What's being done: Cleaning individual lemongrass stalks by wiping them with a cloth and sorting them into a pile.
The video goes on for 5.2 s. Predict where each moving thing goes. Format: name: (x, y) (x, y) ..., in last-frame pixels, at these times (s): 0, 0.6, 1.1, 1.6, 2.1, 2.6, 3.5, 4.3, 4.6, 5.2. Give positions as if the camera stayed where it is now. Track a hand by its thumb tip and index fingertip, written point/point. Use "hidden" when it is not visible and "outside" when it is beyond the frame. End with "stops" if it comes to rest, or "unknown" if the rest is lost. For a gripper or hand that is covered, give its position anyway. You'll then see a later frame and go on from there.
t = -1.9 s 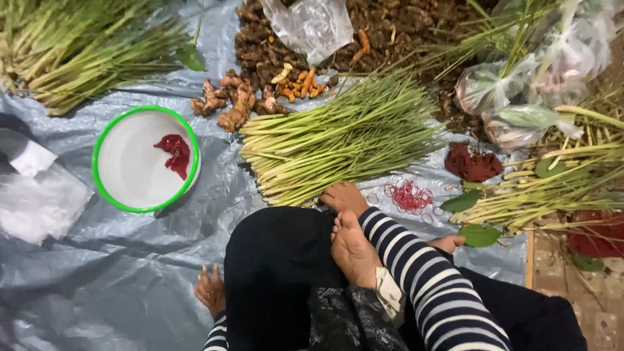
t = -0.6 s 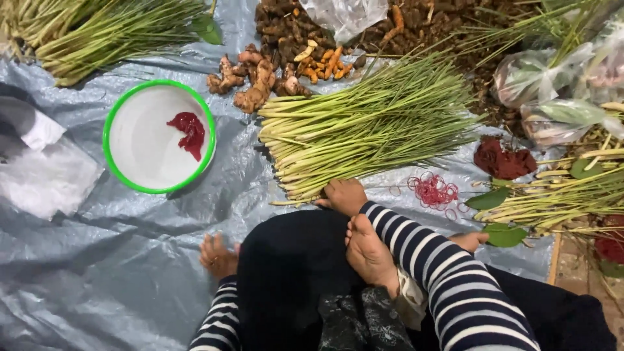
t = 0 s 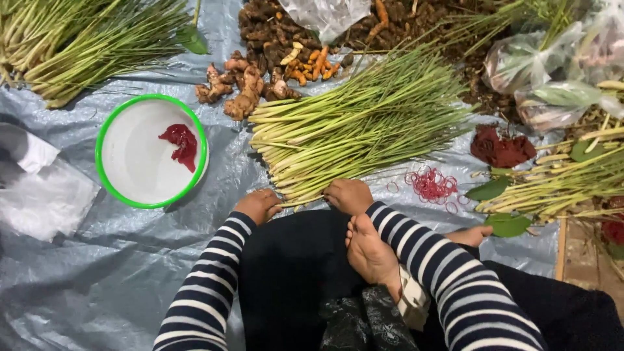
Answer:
lemongrass stalk: (336, 193) (312, 201) (263, 171) (273, 167) (282, 165) (281, 162) (282, 158) (322, 131) (330, 138) hidden
bunch of red rubber bands: (432, 185) (432, 185) (432, 185) (432, 185) (432, 185) (432, 185) (432, 185) (432, 185) (432, 185) (445, 174)
left hand: (281, 207)/(278, 202) (231, 231)/(233, 226) (208, 261)/(213, 254) (234, 258)/(237, 253) (237, 257)/(240, 253) (235, 253)/(237, 250) (233, 253)/(234, 248) (263, 160)/(262, 158) (278, 169)/(274, 163) (333, 184)/(340, 178)
right hand: (327, 196)/(328, 192) (417, 168)/(415, 162) (418, 170)/(417, 165) (322, 195)/(320, 191) (366, 192)/(364, 186) (345, 185)/(342, 179) (354, 198)/(353, 192) (414, 186)/(414, 182) (383, 197)/(381, 195) (413, 177)/(408, 174)

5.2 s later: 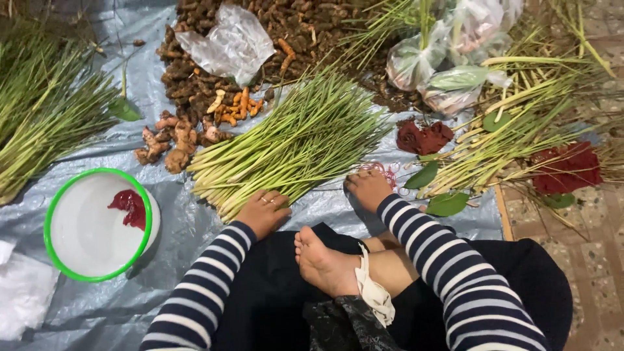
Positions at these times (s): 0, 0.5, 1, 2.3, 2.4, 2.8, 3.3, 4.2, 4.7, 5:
white cloth: (373, 292) (373, 292) (365, 288) (436, 234) (441, 232) (440, 228) (481, 219) (391, 190) (372, 216) (392, 209)
lemongrass stalk: hidden hidden hidden hidden hidden (511, 112) (424, 117) (365, 132) (334, 119) (309, 152)
bunch of red rubber bands: (378, 175) (366, 180) stops
left hand: (283, 214)/(287, 207) (279, 203)/(280, 198) (257, 236)/(259, 243) (446, 144)/(445, 142) (443, 145)/(438, 140) (451, 150)/(451, 153) (411, 211)/(407, 202) (372, 232)/(361, 216) (356, 205)/(354, 197) (346, 202)/(343, 197)
right hand: (356, 186)/(350, 184) (382, 172)/(375, 165) (362, 286)/(366, 282) (439, 239)/(437, 210) (441, 231)/(433, 216) (448, 219)/(435, 211) (479, 217)/(485, 197) (388, 180)/(388, 187) (359, 228)/(364, 214) (387, 203)/(377, 210)

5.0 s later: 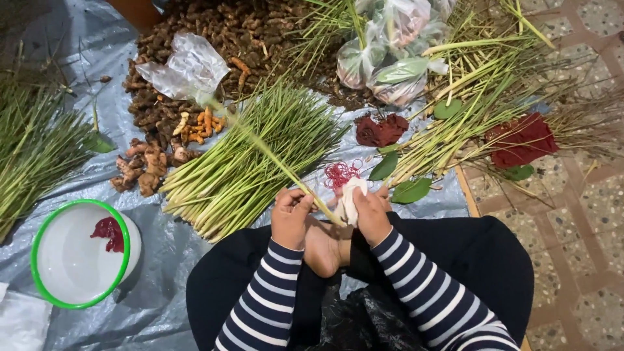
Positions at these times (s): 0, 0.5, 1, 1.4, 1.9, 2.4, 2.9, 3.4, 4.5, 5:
white cloth: (351, 198) (341, 209) (340, 206) (353, 196) (355, 182) (351, 190) (347, 191) (362, 198) (340, 190) (344, 188)
lemongrass stalk: (271, 156) (275, 148) (260, 155) (245, 156) (278, 144) (265, 151) (263, 147) (261, 149) (260, 155) (277, 152)
right hand: (347, 194)/(341, 201) (342, 195)/(341, 211) (328, 208)/(337, 210) (344, 187)/(354, 191) (369, 178)/(356, 170) (353, 198)/(350, 187) (343, 204)/(351, 183) (380, 189)/(380, 183) (353, 195)/(348, 184) (365, 192)/(360, 188)

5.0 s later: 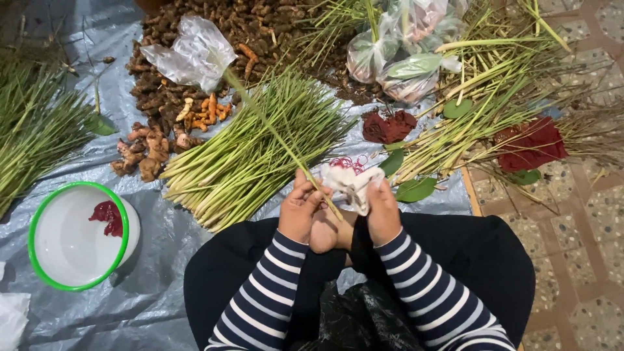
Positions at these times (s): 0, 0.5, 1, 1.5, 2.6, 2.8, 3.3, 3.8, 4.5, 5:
white cloth: (351, 183) (332, 211) (343, 196) (381, 188) (537, 157) (473, 158) (336, 195) (356, 184) (356, 182) (358, 180)
lemongrass stalk: (284, 144) (287, 133) (372, 130) (417, 147) (420, 169) (332, 114) (275, 138) (247, 165) (274, 158) (388, 147)
left hand: (320, 194)/(318, 181) (321, 194)/(321, 183) (336, 204)/(336, 197) (349, 223)/(350, 210) (332, 229)/(337, 218) (322, 199)/(319, 187) (320, 192)/(319, 187) (306, 185)/(306, 178) (307, 184)/(304, 178) (354, 216)/(346, 198)
right hand: (373, 188)/(367, 184) (333, 215)/(333, 206) (340, 202)/(339, 199) (377, 182)/(376, 176) (552, 164)/(548, 138) (498, 164)/(482, 142) (345, 206)/(340, 188) (361, 176)/(365, 182) (362, 177)/(373, 179) (346, 182)/(366, 183)

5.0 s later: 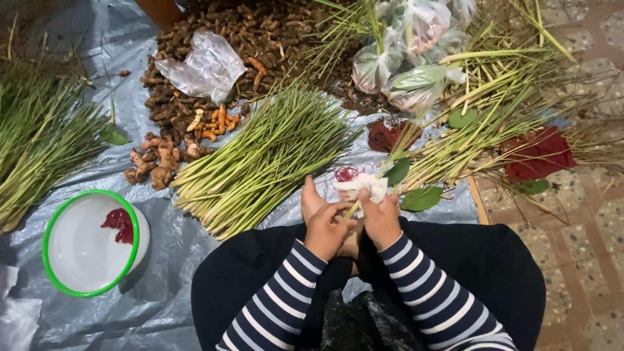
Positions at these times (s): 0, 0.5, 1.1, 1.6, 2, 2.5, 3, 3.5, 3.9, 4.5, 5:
white cloth: (363, 188) (353, 198) (456, 161) (504, 167) (341, 214) (345, 216) (443, 207) (426, 206) (434, 200) (381, 188) (341, 251)
lemongrass stalk: (392, 156) (388, 149) (438, 179) (368, 158) (289, 131) (297, 138) (388, 154) (407, 172) (421, 185) (273, 158) (187, 149)
left hand: (358, 224)/(351, 206) (348, 219)/(347, 212) (352, 236)/(355, 229) (329, 217)/(336, 213) (329, 210)/(329, 206) (303, 199)/(303, 187) (321, 209)/(326, 200) (328, 216)/(334, 207) (334, 219)/(339, 213) (308, 193)/(304, 186) (237, 180)/(235, 171)
right hand: (351, 190)/(371, 191) (345, 203)/(352, 202) (462, 159)/(462, 153) (519, 168)/(511, 145) (337, 217)/(332, 221) (343, 218)/(343, 208) (423, 197)/(430, 197) (412, 193)/(414, 191) (428, 188)/(430, 188) (404, 180)/(397, 170) (334, 238)/(330, 234)

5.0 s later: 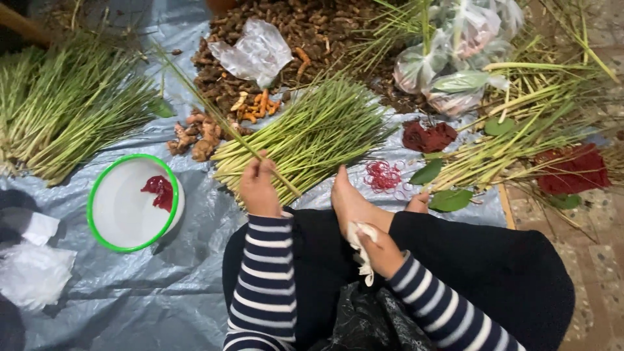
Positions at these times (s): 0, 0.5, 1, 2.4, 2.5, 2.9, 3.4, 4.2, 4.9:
white cloth: (363, 246) (368, 233) (426, 193) (545, 173) (545, 173) (544, 173) (543, 170) (398, 202) (452, 188)
lemongrass stalk: (229, 127) (293, 134) hidden hidden hidden hidden hidden hidden hidden
lemongrass stalk: hidden hidden hidden hidden hidden hidden (503, 143) (428, 137) (436, 206)
dark green leaf: (426, 173) (426, 173) hidden (402, 156) (411, 147) (414, 122) stops
left hand: (271, 162)/(271, 154) (272, 167)/(270, 158) (299, 186)/(296, 188) (397, 157)/(390, 155) (405, 150)/(397, 146) (417, 180)/(412, 180) (439, 193)/(436, 183) (385, 226)/(383, 214) (359, 291)/(362, 285)
right hand: (357, 232)/(353, 228) (368, 223)/(363, 222) (437, 193)/(443, 178) (574, 173)/(556, 171) (573, 173)/(556, 171) (572, 171)/(554, 171) (578, 176)/(557, 170) (398, 206)/(403, 194) (456, 191)/(451, 178)

